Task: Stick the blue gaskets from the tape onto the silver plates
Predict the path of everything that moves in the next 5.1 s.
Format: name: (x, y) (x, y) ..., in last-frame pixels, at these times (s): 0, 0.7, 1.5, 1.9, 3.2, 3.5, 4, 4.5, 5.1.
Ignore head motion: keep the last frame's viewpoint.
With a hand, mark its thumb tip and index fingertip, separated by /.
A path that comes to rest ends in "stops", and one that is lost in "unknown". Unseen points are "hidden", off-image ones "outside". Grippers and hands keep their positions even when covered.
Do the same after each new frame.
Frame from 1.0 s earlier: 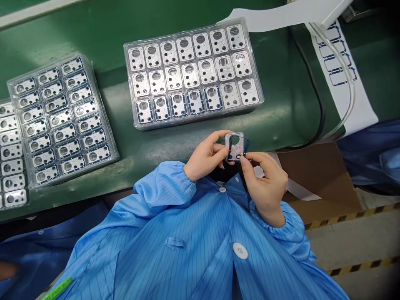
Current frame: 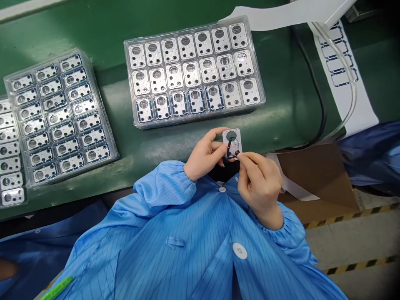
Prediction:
blue gasket: (234, 150) (234, 150) (235, 150) (239, 151) (239, 149) (241, 148) (242, 148) stops
left hand: (233, 145)/(231, 131) (233, 144)/(229, 130) (233, 144)/(231, 133) (237, 145)/(234, 132) (233, 143)/(236, 127) (234, 154)/(237, 128) (242, 160)/(238, 128) (240, 153)/(238, 130) (235, 142)/(240, 135)
right hand: (244, 165)/(236, 156) (240, 164)/(238, 149) (244, 163)/(239, 149) (245, 161)/(243, 154) (242, 157)/(242, 151) (244, 157)/(243, 151) stops

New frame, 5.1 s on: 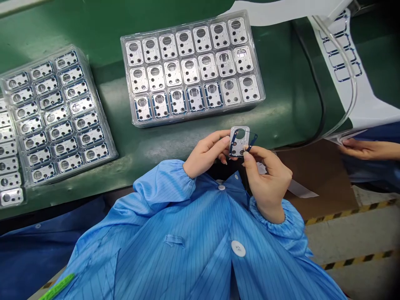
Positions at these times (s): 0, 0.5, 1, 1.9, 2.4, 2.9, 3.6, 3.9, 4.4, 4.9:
blue gasket: (243, 145) (244, 145) (239, 142) (238, 145) (238, 142) (239, 142) (238, 141) (237, 141) (237, 140) (239, 142)
left hand: (235, 140)/(240, 133) (239, 144)/(239, 138) (247, 153)/(235, 137) (246, 152)/(235, 138) (246, 155)/(237, 139) (247, 153)/(237, 139) (243, 150)/(235, 138) (242, 149)/(233, 137) (242, 148)/(234, 137) (245, 148)/(232, 136)
right hand: (246, 155)/(244, 149) (247, 154)/(245, 150) (247, 157)/(240, 148) (246, 155)/(244, 154) (252, 154)/(251, 142) (244, 151)/(246, 152) (242, 147)/(243, 152) (240, 148)/(241, 150) (240, 148)/(240, 152) (243, 151)/(243, 156)

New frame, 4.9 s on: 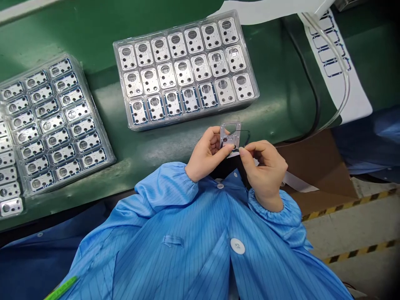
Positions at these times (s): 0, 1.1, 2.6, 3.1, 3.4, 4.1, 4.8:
silver plate: (230, 137) (233, 139) (236, 142) (238, 145) (241, 146) (243, 146) (236, 153)
blue gasket: (236, 141) (235, 139) (238, 142) (239, 145) (241, 146) (243, 146) (236, 153)
left hand: (242, 146)/(228, 135) (243, 150)/(231, 137) (241, 156)/(242, 136) (241, 157)/(243, 137) (243, 160)/(245, 141) (240, 148)/(244, 147) (240, 145)/(238, 143)
right hand: (240, 150)/(241, 154) (240, 146)/(240, 150) (243, 145)/(242, 146) (246, 142)/(245, 147) (255, 135)/(250, 146) (260, 135)/(255, 147) (250, 140)/(247, 152)

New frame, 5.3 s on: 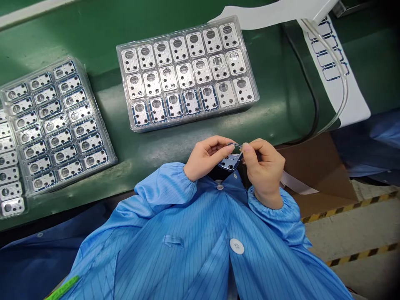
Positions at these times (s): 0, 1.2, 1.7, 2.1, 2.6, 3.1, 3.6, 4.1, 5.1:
silver plate: (232, 157) (236, 158) (219, 90) (227, 86) stops
blue gasket: (232, 157) (236, 159) (220, 92) (227, 87) stops
blue gasket: hidden hidden hidden hidden hidden (324, 133) (338, 127) (348, 119) (338, 121)
white backing tape with blue gaskets: (331, 60) (331, 60) (331, 60) (331, 60) (331, 60) (357, 53) outside outside (394, 40)
left hand: (239, 149)/(236, 148) (244, 159)/(240, 150) (220, 75)/(224, 73) (224, 82)/(222, 78) (229, 133)/(240, 124) (267, 168)/(268, 169) (357, 138)/(339, 103) (348, 124)/(372, 104) (341, 122)/(360, 108)
right hand: (243, 146)/(245, 157) (248, 145)/(246, 158) (266, 146)/(250, 142) (316, 152)/(295, 149) (340, 127)/(325, 130) (310, 143)/(309, 141) (367, 140)/(360, 130) (385, 125)/(394, 99) (391, 116)/(368, 108)

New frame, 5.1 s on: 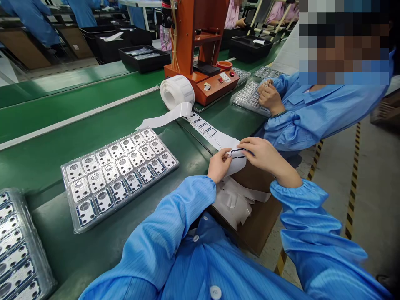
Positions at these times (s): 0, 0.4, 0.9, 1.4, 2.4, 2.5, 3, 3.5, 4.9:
blue gasket: (237, 153) (238, 153) hidden hidden (241, 141) (241, 141) (239, 140) (243, 147) hidden
white backing tape with blue gaskets: (211, 133) (210, 134) (213, 133) (214, 132) (215, 127) (215, 128) (214, 129) (214, 132) hidden
left hand: (230, 159)/(233, 150) (230, 158)/(233, 150) (229, 155)/(234, 150) (238, 174)/(240, 165) (236, 146)/(239, 139) (236, 144)/(238, 139) (236, 142)/(236, 138) (237, 139)/(237, 148) (174, 167)/(167, 160)
right hand: (243, 151)/(236, 149) (240, 155)/(234, 145) (240, 150)/(239, 146) (231, 154)/(230, 156) (245, 139)/(243, 137) (244, 138)/(243, 138) (246, 135)/(240, 135) (255, 142)/(253, 145) unknown

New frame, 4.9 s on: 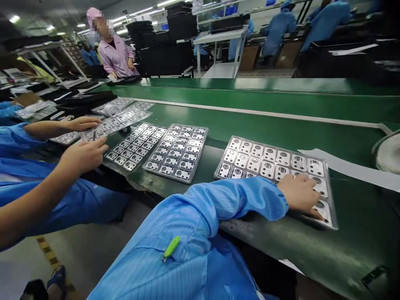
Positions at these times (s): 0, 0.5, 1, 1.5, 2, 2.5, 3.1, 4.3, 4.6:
silver plate: (321, 212) (325, 212) (313, 237) (289, 230) (291, 234) (291, 234) (292, 234) (292, 230) (290, 226)
blue gasket: hidden hidden (371, 285) (304, 242) (293, 240) (294, 238) (295, 238) (290, 235) (288, 232)
left hand: (325, 216)/(315, 200) (324, 215)/(323, 202) (316, 231)/(312, 237) (294, 227)/(288, 228) (291, 231)/(295, 233) (287, 230)/(296, 233) (292, 231)/(295, 233) (292, 227)/(295, 230) (293, 224)/(292, 226)

